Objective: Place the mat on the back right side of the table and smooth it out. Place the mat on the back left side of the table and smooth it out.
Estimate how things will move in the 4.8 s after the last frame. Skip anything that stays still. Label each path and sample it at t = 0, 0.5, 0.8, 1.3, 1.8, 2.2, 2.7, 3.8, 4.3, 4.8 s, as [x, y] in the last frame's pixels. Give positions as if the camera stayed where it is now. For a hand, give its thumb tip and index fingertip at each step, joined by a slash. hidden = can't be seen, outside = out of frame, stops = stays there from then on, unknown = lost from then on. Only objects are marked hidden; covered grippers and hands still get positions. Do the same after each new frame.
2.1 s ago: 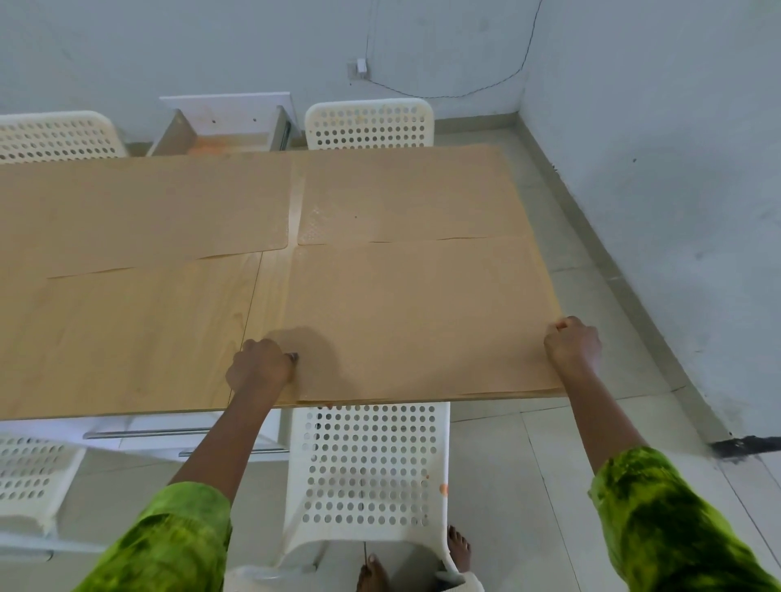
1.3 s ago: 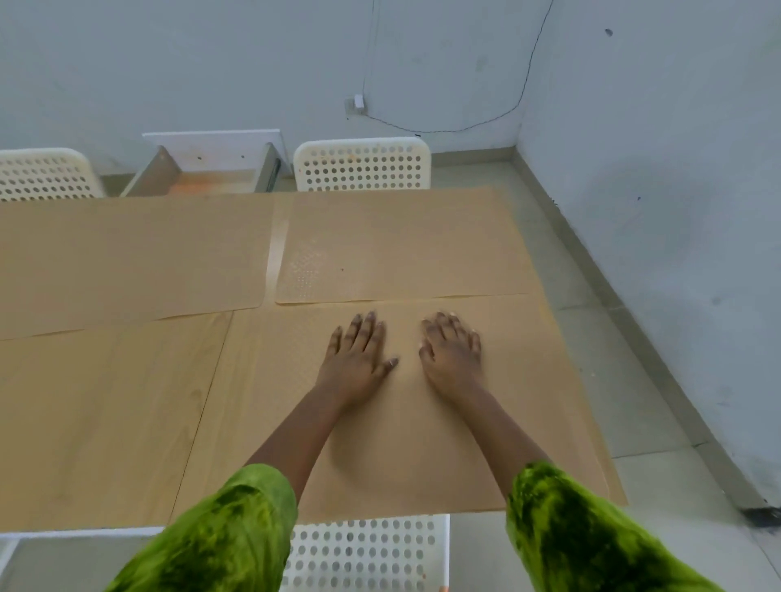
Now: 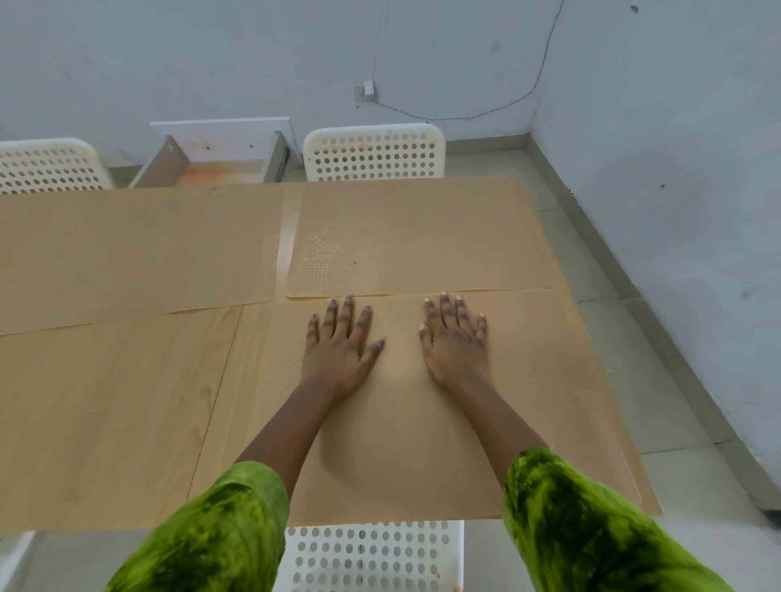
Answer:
tan rectangular mat: [439, 393] [432, 391] [432, 390] [426, 379] [424, 377] [422, 383] stops
tan rectangular mat: [146, 250] [146, 250] [146, 250] [146, 250] [146, 250] [146, 250] [146, 250] [158, 250] [202, 263] [145, 290]
left hand: [382, 339]/[365, 301] [357, 338]/[339, 304] [368, 346]/[342, 306] [376, 447]/[357, 383] [357, 434]/[339, 377] [332, 451]/[312, 404] outside/[85, 555] outside [43, 287]/[40, 297] outside
right hand: [426, 323]/[432, 294] [499, 325]/[510, 298] [508, 331]/[525, 307] [469, 447]/[477, 394] [548, 428]/[568, 390] [482, 440]/[478, 417] [265, 535]/[233, 551] [89, 314]/[64, 311] [127, 303]/[145, 302] [187, 285]/[222, 274]

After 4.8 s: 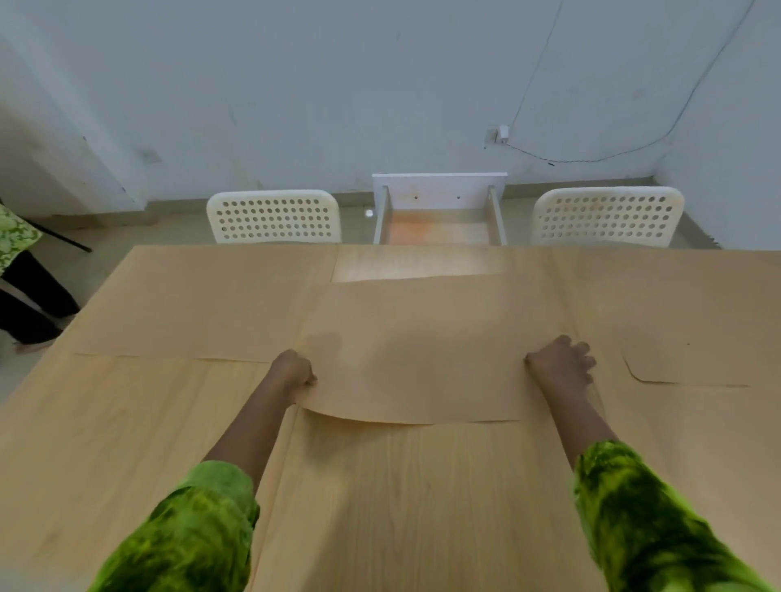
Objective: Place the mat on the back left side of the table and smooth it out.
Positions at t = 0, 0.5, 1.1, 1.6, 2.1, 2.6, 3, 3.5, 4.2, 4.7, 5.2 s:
tan rectangular mat: [421, 345] [421, 361] [180, 475] [125, 482] [155, 450] [161, 445] [162, 445] [148, 447] [166, 453] [153, 453] [143, 449]
left hand: [309, 380]/[307, 367] [269, 382]/[290, 356] outside outside outside outside outside outside [62, 406]/[90, 365] [57, 413]/[79, 376] [49, 474]/[78, 428]
right hand: [536, 359]/[561, 349] [532, 377]/[539, 378] [292, 526]/[284, 541] [222, 502]/[214, 511] [224, 489]/[246, 477] [229, 496]/[259, 485] [231, 495]/[263, 484] [195, 466]/[218, 450] [175, 392]/[203, 364] [168, 405]/[206, 377] [86, 497]/[156, 444]

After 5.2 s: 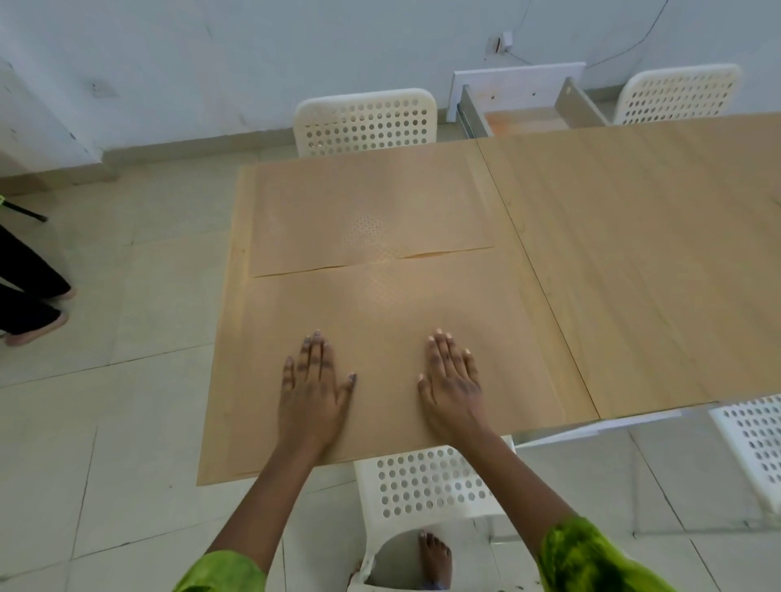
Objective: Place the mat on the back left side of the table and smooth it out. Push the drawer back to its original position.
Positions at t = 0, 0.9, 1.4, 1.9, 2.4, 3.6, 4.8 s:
left hand: [354, 372]/[323, 340] [310, 358]/[282, 331] [199, 378]/[218, 360] [1, 379]/[45, 359] outside/[27, 185] outside outside
right hand: [424, 375]/[433, 331] [464, 346]/[470, 317] [360, 372]/[330, 372] [205, 387]/[169, 383] [154, 220]/[119, 209] outside [461, 11]/outside

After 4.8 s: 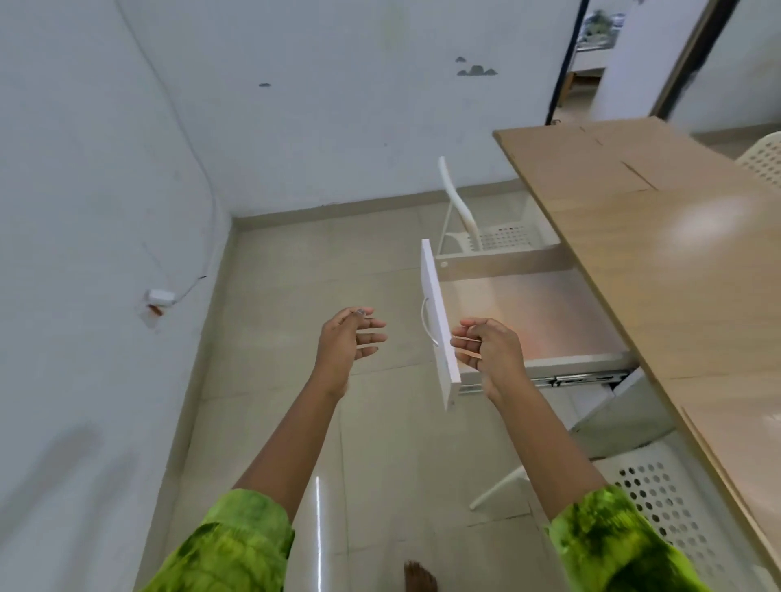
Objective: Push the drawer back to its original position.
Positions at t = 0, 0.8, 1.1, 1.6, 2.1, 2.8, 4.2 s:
white drawer with metal handle: [522, 317] [491, 301] [502, 314] [532, 317] [569, 320] [581, 321] hidden
left hand: [360, 313]/[375, 313] [431, 240]/[432, 257] [457, 246]/[454, 267] [482, 238]/[488, 245] [536, 230]/[529, 252] [574, 231]/[563, 253] outside
right hand: [475, 340]/[461, 325] [466, 317]/[458, 313] [470, 326]/[461, 324] [506, 323]/[507, 339] [572, 324]/[563, 335] [623, 315]/[609, 314] outside

